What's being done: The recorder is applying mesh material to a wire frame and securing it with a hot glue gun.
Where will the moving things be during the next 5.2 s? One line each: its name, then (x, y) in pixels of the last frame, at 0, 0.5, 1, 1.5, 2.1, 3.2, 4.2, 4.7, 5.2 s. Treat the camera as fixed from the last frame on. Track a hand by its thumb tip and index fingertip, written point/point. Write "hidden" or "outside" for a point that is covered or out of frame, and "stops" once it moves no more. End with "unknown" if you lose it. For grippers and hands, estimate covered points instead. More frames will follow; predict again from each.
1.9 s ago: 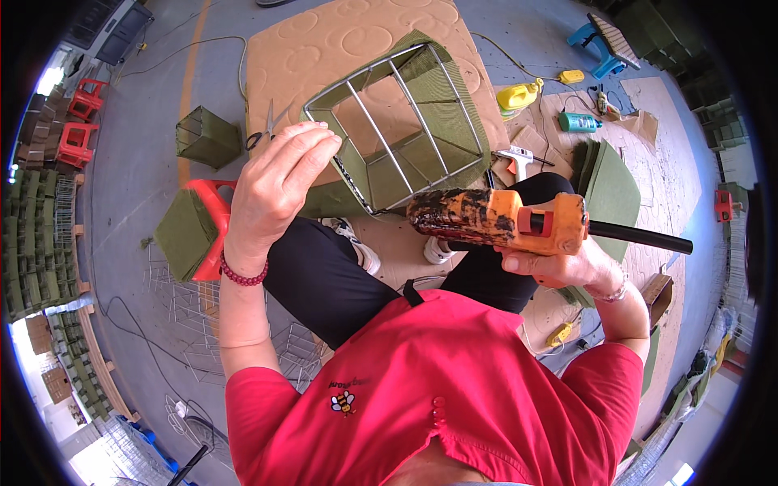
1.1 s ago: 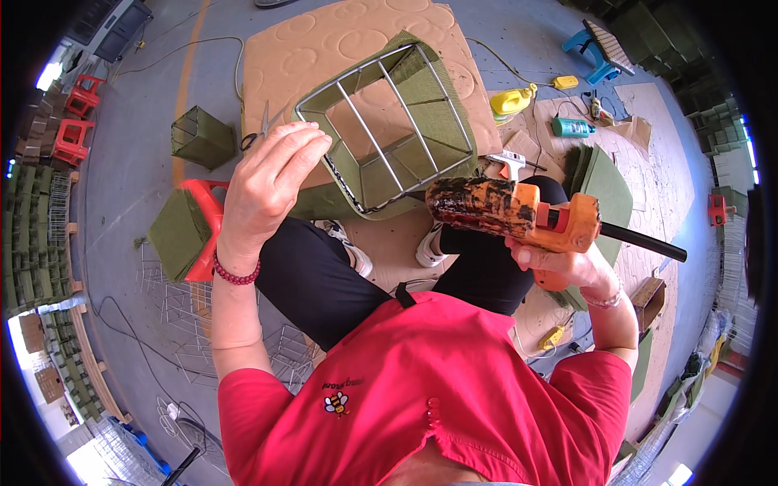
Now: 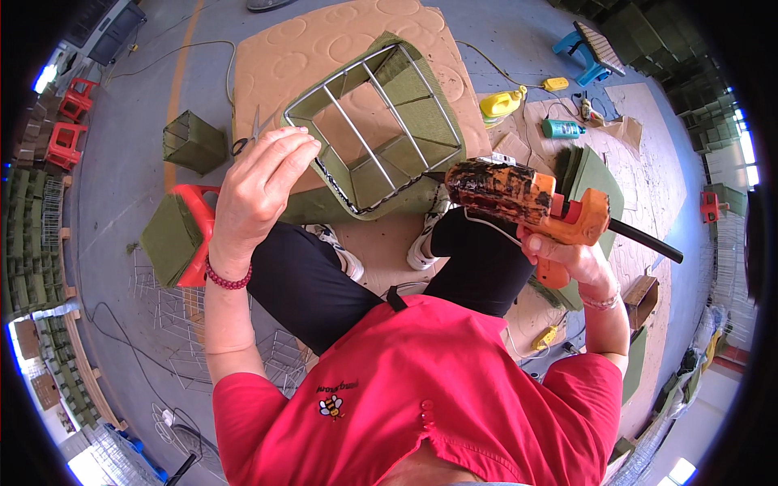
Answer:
wire frame basket with green mesh cover: (374, 126) (375, 127) (377, 127) (380, 126) (392, 132) (391, 131) (386, 132) stops
orange hot glue gun: (532, 204) (542, 200) (547, 198) (551, 200) (551, 203) (553, 188) (553, 162) (549, 149) (557, 171)
left hand: (294, 165)/(312, 143) (296, 171)/(314, 148) (296, 172)/(315, 148) (303, 172)/(321, 148) (320, 176)/(333, 150) stops
right hand: (525, 242)/(522, 220) (533, 232)/(532, 218) (538, 231)/(535, 210) (540, 235)/(541, 215) (536, 242)/(544, 220) (535, 229)/(544, 211) (535, 203)/(537, 186) (531, 191)/(531, 174) (543, 212)/(545, 195)

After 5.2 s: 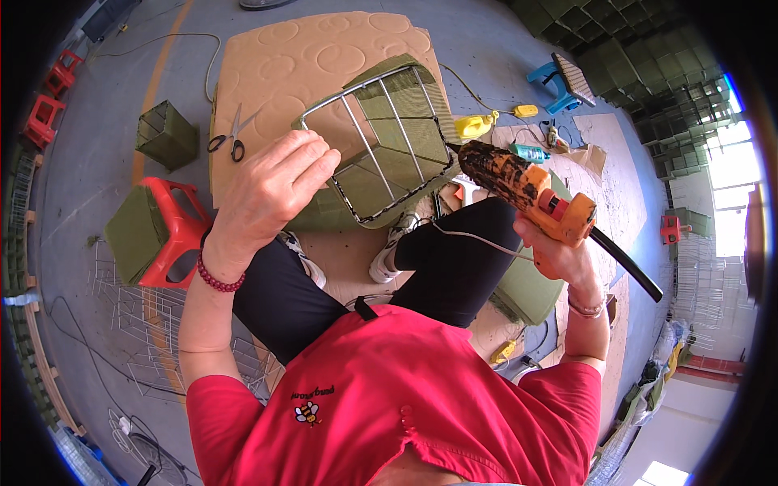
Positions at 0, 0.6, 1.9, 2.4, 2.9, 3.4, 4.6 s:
wire frame basket with green mesh cover: (379, 141) (382, 142) (386, 146) (389, 148) (386, 148) (375, 133) (345, 83)
orange hot glue gun: (530, 191) (532, 201) (532, 211) (531, 209) (529, 214) (558, 177) (420, 132)
left hand: (313, 177)/(329, 153) (314, 178)/(334, 155) (324, 178)/(340, 156) (328, 186)/(348, 163) (325, 183)/(343, 160) (298, 158)/(319, 140) (279, 76)/(290, 62)
right hand: (515, 228)/(517, 212) (517, 236)/(517, 221) (522, 249)/(524, 234) (517, 247)/(523, 234) (523, 255)/(522, 233) (565, 199)/(541, 184) (500, 143)/(493, 148)

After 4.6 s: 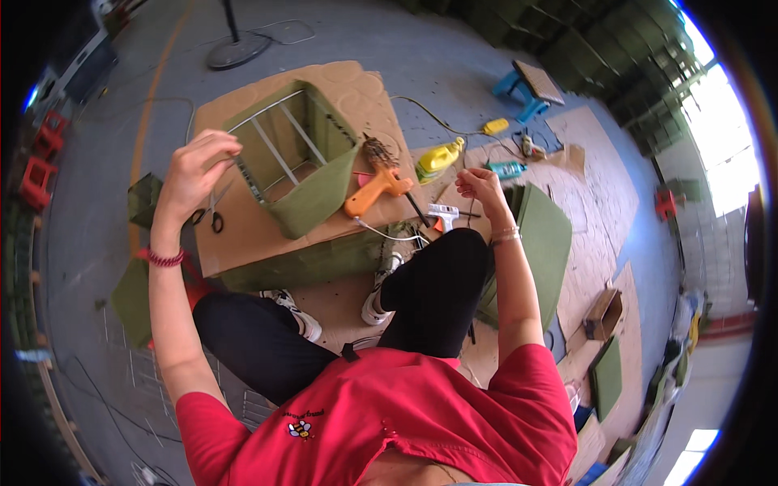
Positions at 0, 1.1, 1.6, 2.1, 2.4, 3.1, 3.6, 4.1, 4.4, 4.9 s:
left hand: (229, 163)/(235, 150) (229, 167)/(234, 157) (228, 161)/(241, 149) (375, 308)/(352, 240) (458, 392)/(452, 275) (291, 269)/(280, 245) (246, 224)/(229, 208) (279, 208)/(278, 187) (273, 192)/(270, 172) (283, 185)/(279, 166)
right hand: (462, 173)/(457, 179) (458, 144)/(458, 151) (493, 136)/(490, 138) (338, 286)/(309, 256) (536, 329)/(488, 180) (429, 122)/(387, 115) (364, 183)/(364, 161) (321, 199)/(300, 175) (314, 182)/(297, 157) (312, 176)/(298, 165)

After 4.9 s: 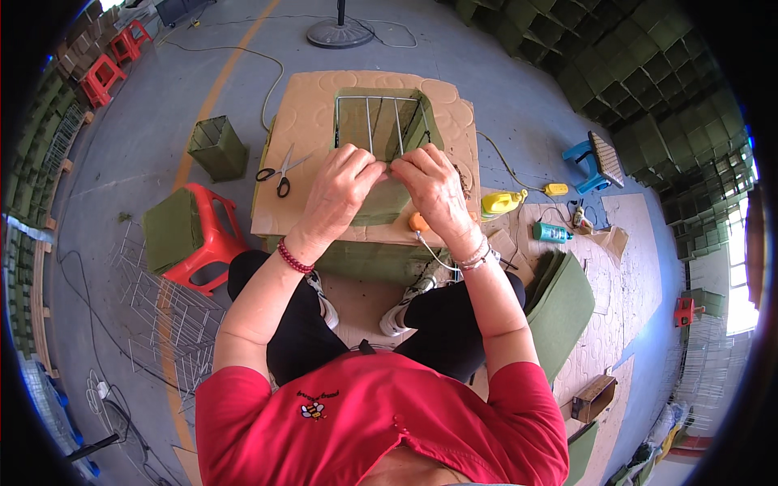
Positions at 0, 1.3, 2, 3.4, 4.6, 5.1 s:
left hand: (377, 178)/(382, 159) (339, 198)/(349, 186) (355, 193)/(381, 168) (410, 193)/(418, 180) (417, 215)/(418, 210) (415, 209)/(415, 205)
right hand: (405, 180)/(398, 166) (394, 190)/(389, 166) (452, 196)/(449, 179) (433, 195)/(430, 174) (434, 173)/(446, 190) (443, 155)/(451, 180)

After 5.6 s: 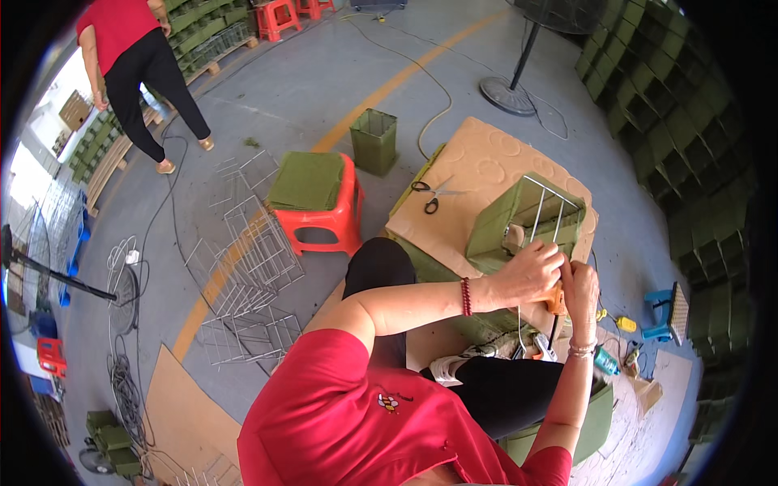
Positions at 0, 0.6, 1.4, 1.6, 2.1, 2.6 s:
left hand: (547, 281)/(544, 277) (545, 273)/(546, 270) (521, 255)/(527, 249) (521, 257)/(525, 253) (520, 257)/(524, 252) (530, 254)/(526, 249)
right hand: (562, 259)/(567, 275) (559, 283)/(563, 265) (541, 278)/(543, 262) (536, 271)/(540, 255) (557, 260)/(558, 250) (572, 227)/(575, 235)

